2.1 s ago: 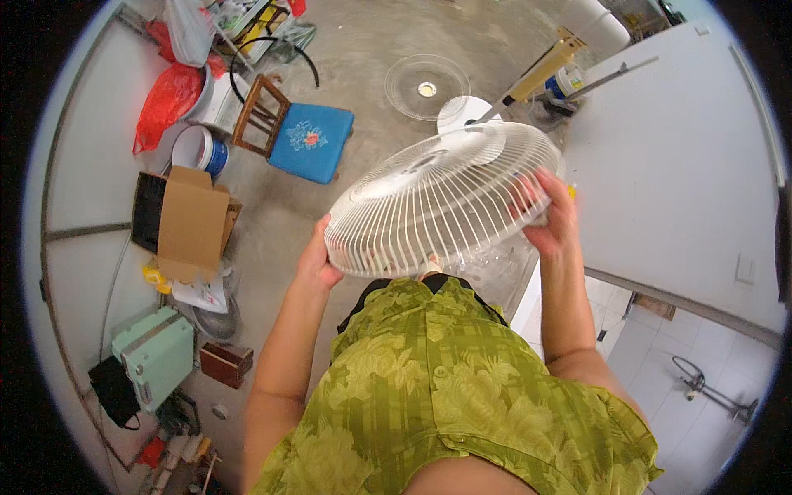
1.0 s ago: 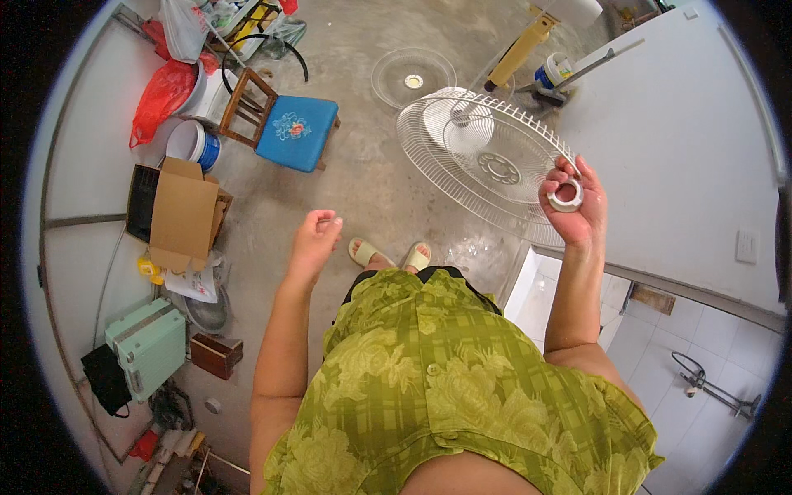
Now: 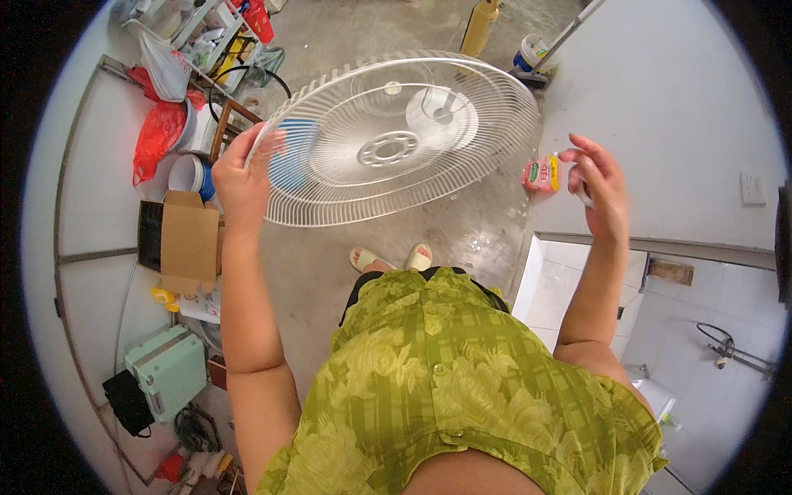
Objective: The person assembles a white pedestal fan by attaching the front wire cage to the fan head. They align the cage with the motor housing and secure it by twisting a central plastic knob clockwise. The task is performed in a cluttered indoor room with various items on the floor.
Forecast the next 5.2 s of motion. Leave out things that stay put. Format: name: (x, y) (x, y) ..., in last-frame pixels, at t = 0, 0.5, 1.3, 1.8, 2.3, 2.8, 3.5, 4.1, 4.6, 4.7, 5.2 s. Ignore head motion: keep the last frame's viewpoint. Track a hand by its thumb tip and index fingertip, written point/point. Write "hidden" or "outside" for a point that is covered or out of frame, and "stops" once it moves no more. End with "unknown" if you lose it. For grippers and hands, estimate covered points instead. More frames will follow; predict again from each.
white wire fan cage: (391, 145) (401, 171) (451, 182) (474, 170) (462, 147) (435, 136) (391, 138) (297, 76) (286, 46) (291, 36) outside
left hand: (271, 134)/(269, 126) (239, 205)/(233, 188) (328, 199)/(327, 191) (367, 181)/(363, 169) (346, 137)/(344, 132) (285, 127)/(289, 99) (236, 149)/(254, 141) (193, 124)/(199, 111) (193, 85)/(200, 76) (198, 76)/(206, 68) (212, 20)/(223, 22)
right hand: (583, 155)/(574, 140) (499, 172)/(493, 163) (538, 176)/(534, 167) (567, 189)/(560, 181) (555, 173)/(552, 169) (538, 161)/(531, 162) (517, 142)/(510, 140) (447, 60)/(440, 56) (402, 53)/(397, 47) (410, 43)/(405, 37) outside

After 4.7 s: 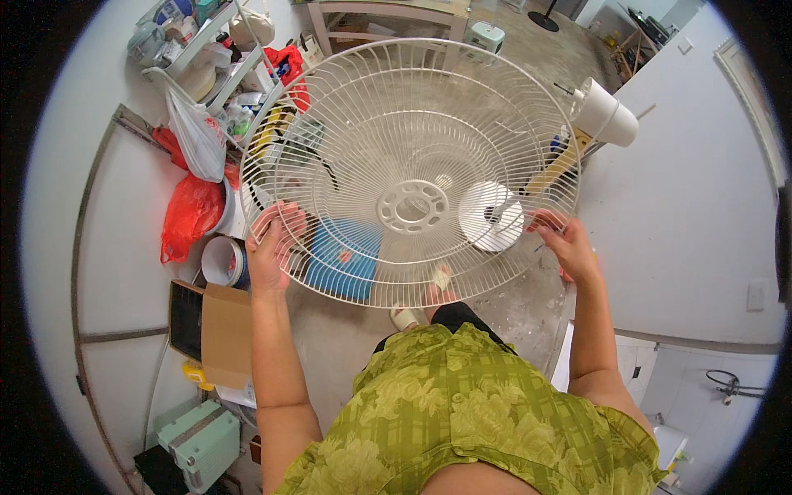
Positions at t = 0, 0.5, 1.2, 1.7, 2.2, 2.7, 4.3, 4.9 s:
white wire fan cage: (412, 198) (398, 107) (438, 46) (417, 32) (462, 68) (493, 99) (545, 72) (538, 72)
left hand: (275, 221)/(282, 205) (274, 119)/(286, 120) (338, 23)/(348, 32) (360, 4)/(367, 14) (426, 8)/(433, 18) (486, 28)/(488, 34) (568, 28)/(565, 46) (567, 26)/(566, 43)
right hand: (541, 228)/(532, 215) (519, 142)/(512, 134) (524, 101)/(525, 93) (474, 74)/(482, 69) (489, 145)/(500, 149) (492, 197)/(501, 203) (497, 128)/(501, 144) (478, 133)/(485, 147)

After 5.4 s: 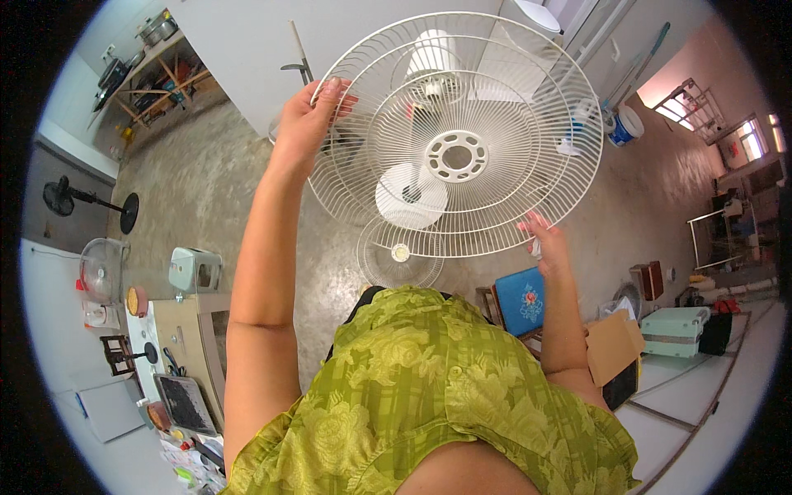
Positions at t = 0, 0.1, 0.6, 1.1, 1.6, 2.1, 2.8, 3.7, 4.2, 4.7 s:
white wire fan cage: (455, 151) (458, 155) (461, 162) (461, 163) (445, 160) (435, 155) (435, 157) (465, 167) (467, 162) (425, 125)
white plastic ring nut: (536, 247) (532, 251) (522, 259) (522, 261) (523, 254) (524, 246) (524, 246) (535, 255) (528, 256) (503, 231)
left hand: (334, 79)/(349, 84) (342, 80)/(356, 84) (367, 78)/(369, 74) (366, 80)/(371, 73) (332, 84)/(342, 86) (317, 91)/(330, 96) (320, 97)/(330, 101) (364, 107)/(368, 105) (368, 97)/(373, 91) (307, 61)/(324, 59)
right hand: (531, 220)/(527, 212) (528, 225)/(523, 217) (518, 233)/(511, 226) (519, 234)/(512, 228) (519, 227)/(514, 220) (520, 217)/(516, 212) (519, 220)/(516, 214) (533, 228)/(528, 223) (532, 229)/(527, 225) (508, 200)/(506, 197)

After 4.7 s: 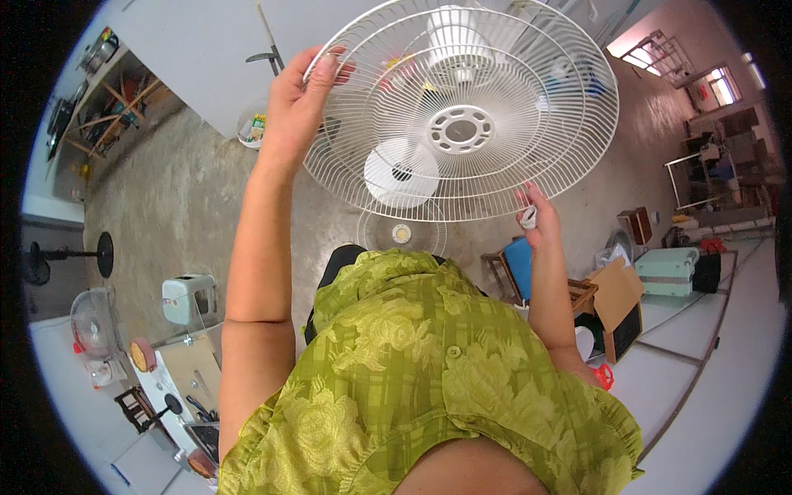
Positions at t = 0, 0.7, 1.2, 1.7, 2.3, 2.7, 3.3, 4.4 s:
white wire fan cage: (460, 124) (473, 127) (479, 131) (476, 131) (473, 130) (473, 131) (476, 127) (479, 128)
left hand: (329, 58)/(344, 51) (349, 55)/(361, 53) (379, 65)/(384, 57) (372, 67)/(376, 58) (369, 65)/(377, 59) (371, 65)/(378, 59) (371, 71)/(377, 62) (377, 70)/(383, 57)

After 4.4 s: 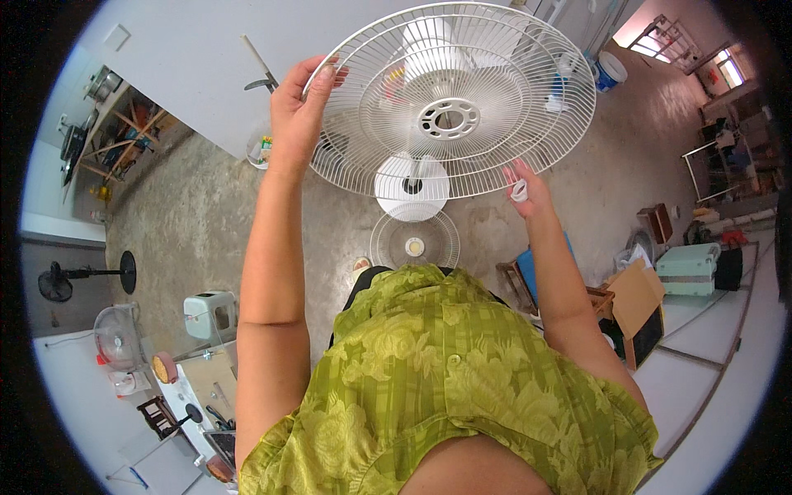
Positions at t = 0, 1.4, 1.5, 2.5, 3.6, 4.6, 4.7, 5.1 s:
white plastic ring nut: (519, 191) (520, 192) (520, 192) (521, 191) (516, 189) (515, 172) stops
left hand: (326, 69)/(336, 59) (322, 67)/(333, 59) (322, 67)/(333, 58) (323, 65)/(333, 54) (340, 88)/(343, 72) (333, 99)/(337, 80) (332, 99)/(335, 80) (335, 88)/(339, 73)
right hand: (517, 164)/(515, 158) (519, 166)/(515, 158) (518, 166)/(515, 159) (522, 163)/(517, 157) (522, 163)/(518, 158) (520, 146)/(515, 142) stops

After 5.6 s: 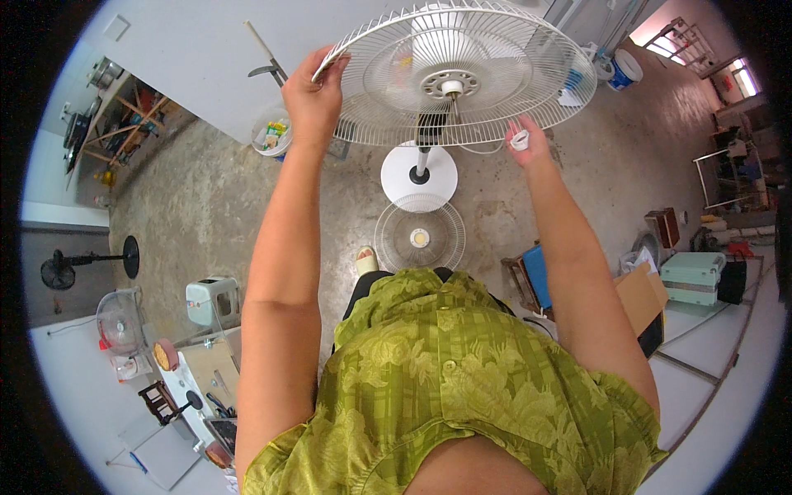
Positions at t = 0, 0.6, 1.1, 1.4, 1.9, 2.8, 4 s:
white wire fan cage: (449, 80) (455, 79) (457, 72) (454, 78) (454, 81) (448, 83) (482, 81)
white plastic ring nut: (520, 140) (506, 213) (532, 145) (524, 146) (522, 146) (517, 145) (537, 150)
left hand: (345, 61)/(340, 51) (350, 55)/(344, 48) (352, 53)/(346, 44) (349, 48)/(345, 42) (338, 87)/(308, 73) (437, 98)/(452, 99) (395, 128)/(397, 144)
right hand: (523, 115)/(517, 117) (501, 189)/(497, 192) (539, 112)/(528, 121) (539, 112)/(521, 129) (541, 115)/(523, 130) (536, 114)/(518, 130) (552, 116)/(536, 135)

